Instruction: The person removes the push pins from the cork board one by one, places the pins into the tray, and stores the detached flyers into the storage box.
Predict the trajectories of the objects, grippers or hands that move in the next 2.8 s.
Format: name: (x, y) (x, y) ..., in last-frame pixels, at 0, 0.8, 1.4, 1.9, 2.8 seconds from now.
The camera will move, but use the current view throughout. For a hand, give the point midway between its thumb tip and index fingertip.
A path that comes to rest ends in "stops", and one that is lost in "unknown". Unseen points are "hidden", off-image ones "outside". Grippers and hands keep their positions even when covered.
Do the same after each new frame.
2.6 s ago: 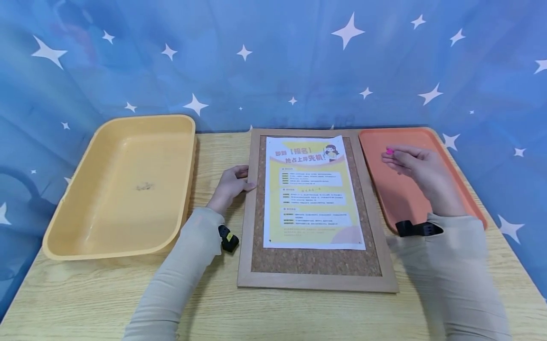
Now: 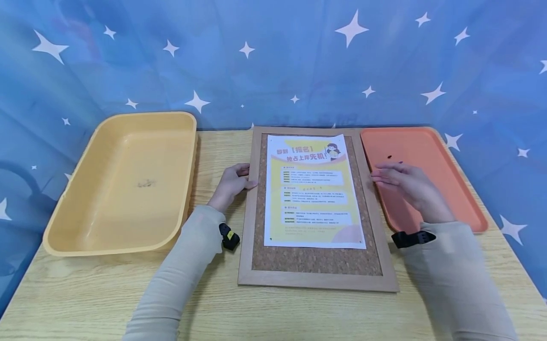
right hand: (385, 169) (365, 178) (360, 178) (356, 177) unknown

